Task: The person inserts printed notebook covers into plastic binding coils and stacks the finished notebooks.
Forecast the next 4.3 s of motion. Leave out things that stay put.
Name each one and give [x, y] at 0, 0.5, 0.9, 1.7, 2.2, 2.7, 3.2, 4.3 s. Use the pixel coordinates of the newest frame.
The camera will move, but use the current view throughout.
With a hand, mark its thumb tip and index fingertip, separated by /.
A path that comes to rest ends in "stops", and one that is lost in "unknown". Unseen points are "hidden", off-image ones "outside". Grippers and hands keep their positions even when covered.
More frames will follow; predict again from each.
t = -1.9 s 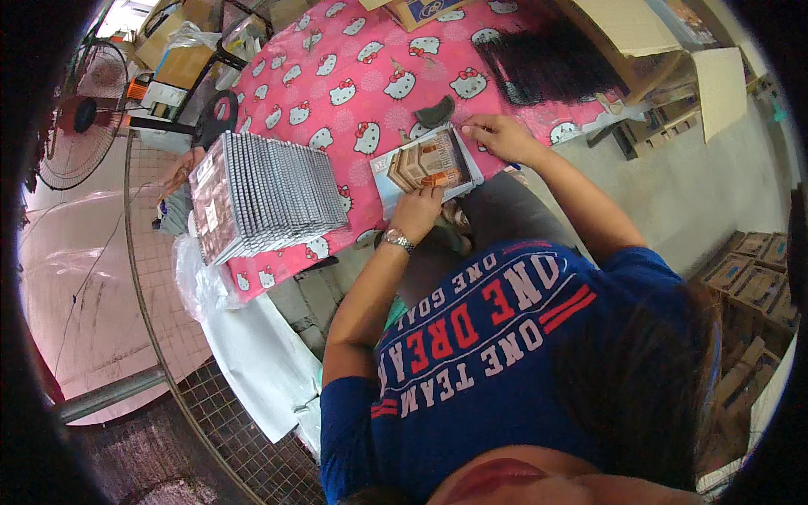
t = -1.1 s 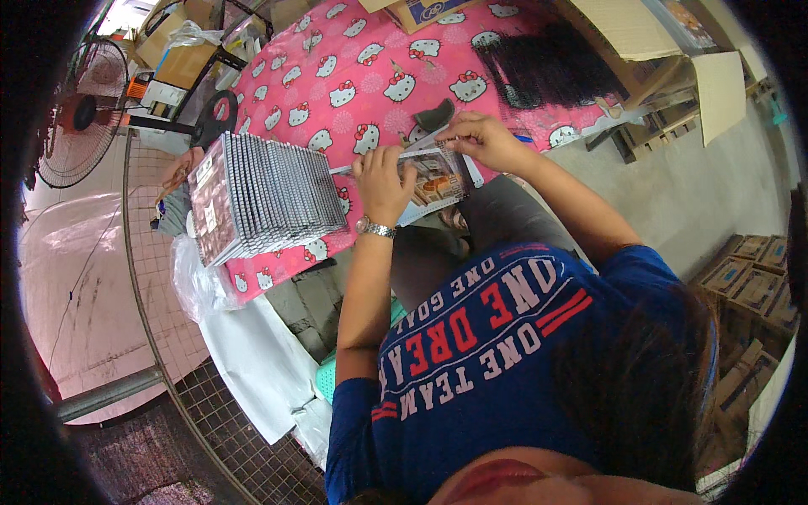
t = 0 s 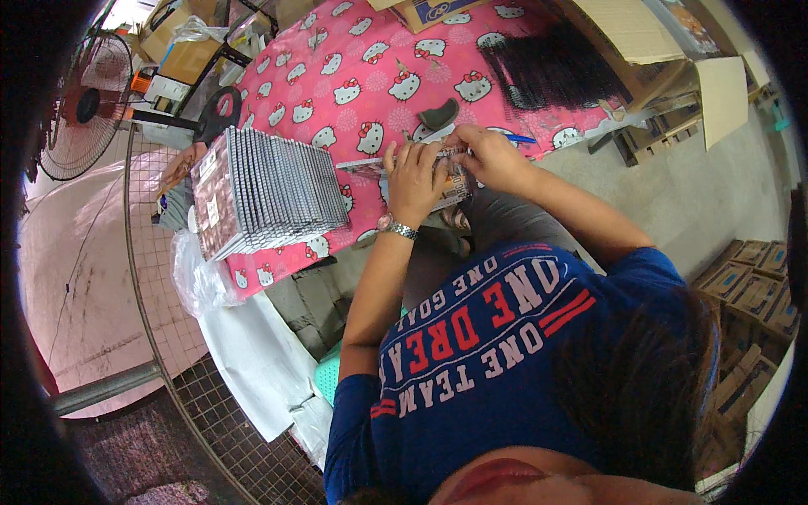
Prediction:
notebook with printed cover: [391, 164] [386, 164] [386, 165] [403, 172] [417, 176] [420, 174] [417, 173] [415, 179]
dark green grip pad: [439, 115] [439, 115] [439, 115] [448, 145] [463, 167] [443, 161] [438, 161] [410, 160]
black binding coil: hidden [457, 165] [451, 158] [472, 171] [500, 174] [492, 183] [489, 184] [450, 177]
left hand: [442, 163]/[437, 147] [438, 165]/[435, 149] [441, 165]/[435, 149] [432, 178]/[410, 169] [450, 187]/[429, 171] [442, 183]/[424, 164] [437, 185]/[414, 159] [422, 183]/[397, 169]
right hand: [456, 158]/[452, 143] [452, 157]/[449, 139] [449, 163]/[448, 141] [445, 142]/[426, 147] [461, 173]/[460, 172] [458, 163]/[446, 161] [453, 165]/[437, 160] [423, 163]/[411, 158]

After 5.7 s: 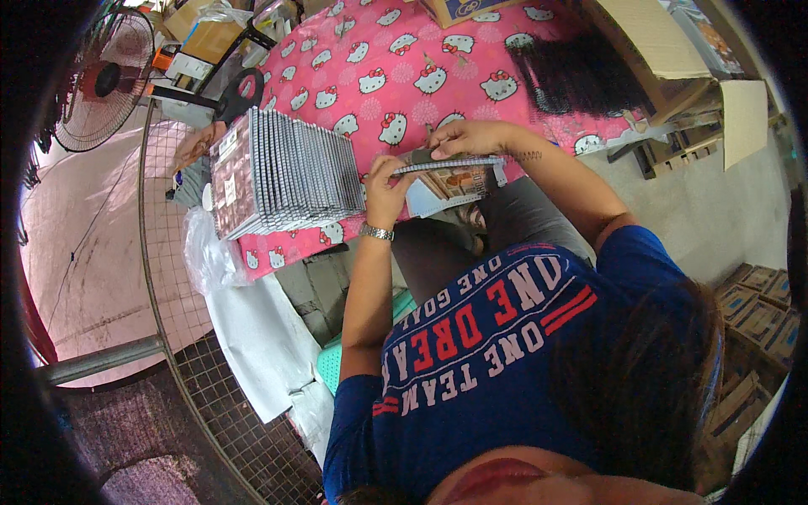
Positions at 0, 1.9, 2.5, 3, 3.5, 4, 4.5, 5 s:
notebook with printed cover: [444, 167] [450, 176] [429, 140] [440, 134] [437, 135] [162, 146] [241, 166] [228, 177]
dark green grip pad: [417, 157] [413, 149] [473, 102] stops
blue-handled pliers: hidden hidden [510, 145] [429, 189] [437, 198] [519, 145] [530, 146] [530, 146]
black binding coil: [470, 160] [450, 168] [410, 130] [422, 127] [417, 128] [148, 144] hidden hidden
left hand: [418, 176]/[406, 165] [417, 173]/[409, 164] [391, 166]/[389, 159] [396, 169]/[390, 158] [397, 174]/[394, 161] [134, 206]/[130, 199] [232, 154]/[223, 142] [220, 175]/[216, 168]
right hand: [433, 158]/[430, 157] [431, 143]/[427, 154] [514, 147]/[514, 123] [438, 196]/[424, 163] [429, 194]/[419, 179] [524, 156]/[520, 132] [525, 89]/[529, 77] [533, 75]/[537, 69]

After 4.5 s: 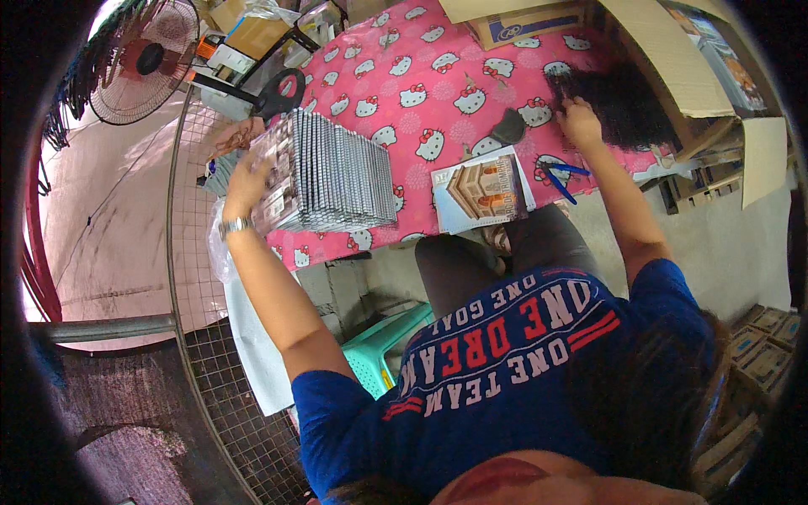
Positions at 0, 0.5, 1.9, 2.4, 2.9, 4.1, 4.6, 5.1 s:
notebook with printed cover: [274, 170] [262, 181] [270, 175] stops
notebook with printed cover: [478, 191] [478, 191] [478, 185] [477, 186] [449, 187] [449, 172] [437, 183] [444, 183]
black binding coil: hidden [565, 99] [524, 212] [516, 214] hidden hidden [503, 184] [508, 201]
left hand: [267, 158]/[259, 145] [253, 177]/[250, 169] [486, 213]/[489, 196] [490, 214]/[494, 193] [478, 177]/[471, 158] [483, 181]/[481, 172] [488, 188]/[486, 175] [490, 192]/[484, 176]
right hand: [556, 117]/[560, 104] [563, 103]/[567, 97] [533, 223]/[532, 202] [533, 204]/[529, 188] [512, 183]/[510, 157] [501, 177]/[494, 171] [499, 186]/[499, 169] [498, 141]/[498, 120]

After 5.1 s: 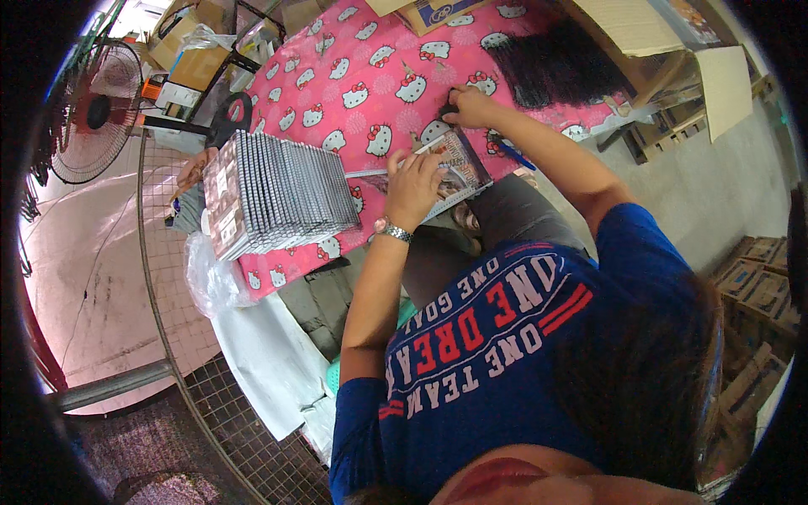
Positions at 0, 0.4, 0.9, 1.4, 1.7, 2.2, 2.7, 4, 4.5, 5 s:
notebook with printed cover: [398, 173] [412, 184] [424, 178] [425, 182] [429, 173] [423, 177] [426, 176] [436, 186] [436, 181] [423, 150]
dark green grip pad: [449, 111] [454, 165] [460, 166] [464, 159] [469, 156] [448, 161] [428, 158] [408, 170] [426, 133] [458, 107]
blue-handled pliers: [513, 153] [513, 153] [513, 153] [513, 153] [513, 153] [513, 153] [513, 153] hidden hidden [489, 141]
black binding coil: [465, 179] [480, 183] [510, 181] [480, 188] [485, 181] [482, 182] [452, 174] [440, 183] [435, 173] [412, 138]
left hand: [445, 174]/[437, 159] [445, 187]/[420, 175] [452, 192]/[433, 177] [449, 190]/[433, 173] [456, 186]/[434, 168] [441, 184]/[416, 168] [436, 182]/[412, 168] [409, 188]/[397, 179] [401, 183]/[394, 177] [384, 177]/[381, 174]
right hand: [449, 123]/[446, 102] [458, 160]/[436, 160] [470, 176]/[451, 176] [471, 165]/[450, 163] [466, 159]/[446, 160] [447, 159]/[432, 157] [441, 158]/[427, 159] [414, 164]/[408, 169] [434, 137]/[435, 123] [490, 142]/[487, 120]

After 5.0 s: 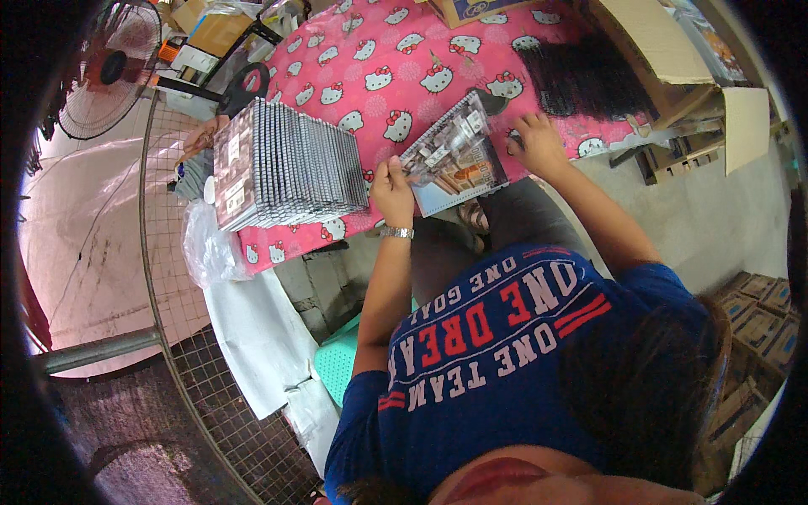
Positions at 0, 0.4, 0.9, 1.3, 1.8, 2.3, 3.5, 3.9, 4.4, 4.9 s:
notebook with printed cover: [444, 139] [442, 137] [451, 134] [451, 136] [206, 132] [235, 161] stops
notebook with printed cover: [460, 181] [460, 181] [460, 181] [460, 181] [460, 181] [460, 181] [423, 150] stops
blue-handled pliers: [516, 140] [524, 147] [433, 193] [427, 193] [509, 147] [541, 145] stops
black binding coil: hidden hidden hidden hidden hidden hidden [541, 63] [484, 145] [482, 151] [480, 158]
left hand: [402, 160]/[398, 156] [402, 159]/[393, 154] [405, 171]/[405, 168] [410, 177]/[407, 165] [181, 192]/[178, 188] [216, 209]/[210, 205] [431, 158]/[431, 144] [455, 153]/[448, 141] [453, 160]/[446, 148] [454, 161]/[448, 152]
right hand: [512, 141]/[513, 119] [522, 157]/[524, 135] [441, 196]/[429, 164] [434, 195]/[426, 172] [517, 149]/[519, 132] [567, 75]/[576, 68] [549, 73]/[543, 68] [473, 172]/[473, 138] [489, 145]/[472, 137] [482, 156]/[463, 145]

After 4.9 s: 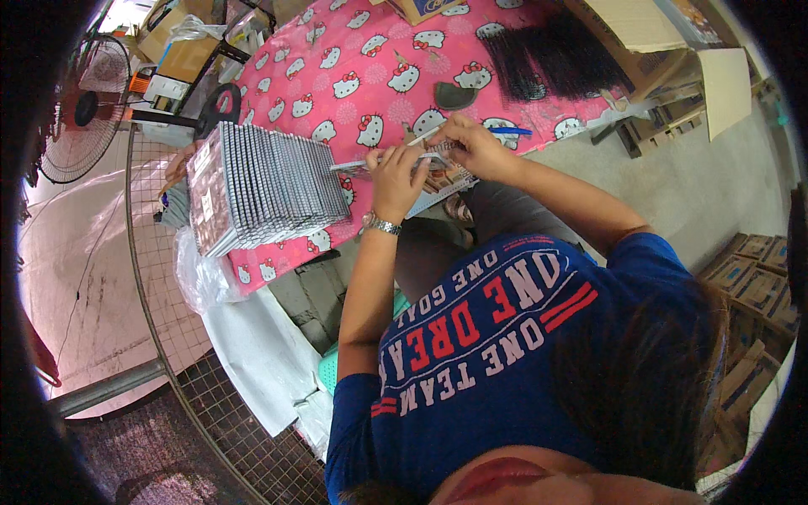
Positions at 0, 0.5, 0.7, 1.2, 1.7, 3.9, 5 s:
notebook with printed cover: [391, 160] [382, 165] [382, 166] [396, 160] [409, 163] [404, 168] [427, 180]
dark green grip pad: [453, 96] [453, 96] [453, 96] [443, 97] [444, 151] [458, 99] [419, 158]
black binding coil: [452, 154] [447, 150] [447, 150] [444, 164] [464, 167] [409, 160] [442, 176]
left hand: [427, 161]/[420, 152] [437, 161]/[431, 143] [437, 162]/[432, 145] [428, 164]/[410, 153] [443, 175]/[420, 156] [413, 170]/[394, 164] [418, 182]/[401, 172]
right hand: [455, 152]/[434, 144] [452, 152]/[442, 140] [446, 149]/[440, 135] [435, 112]/[443, 93] [459, 150]/[434, 151] [423, 163]/[415, 146] [434, 167]/[411, 158]

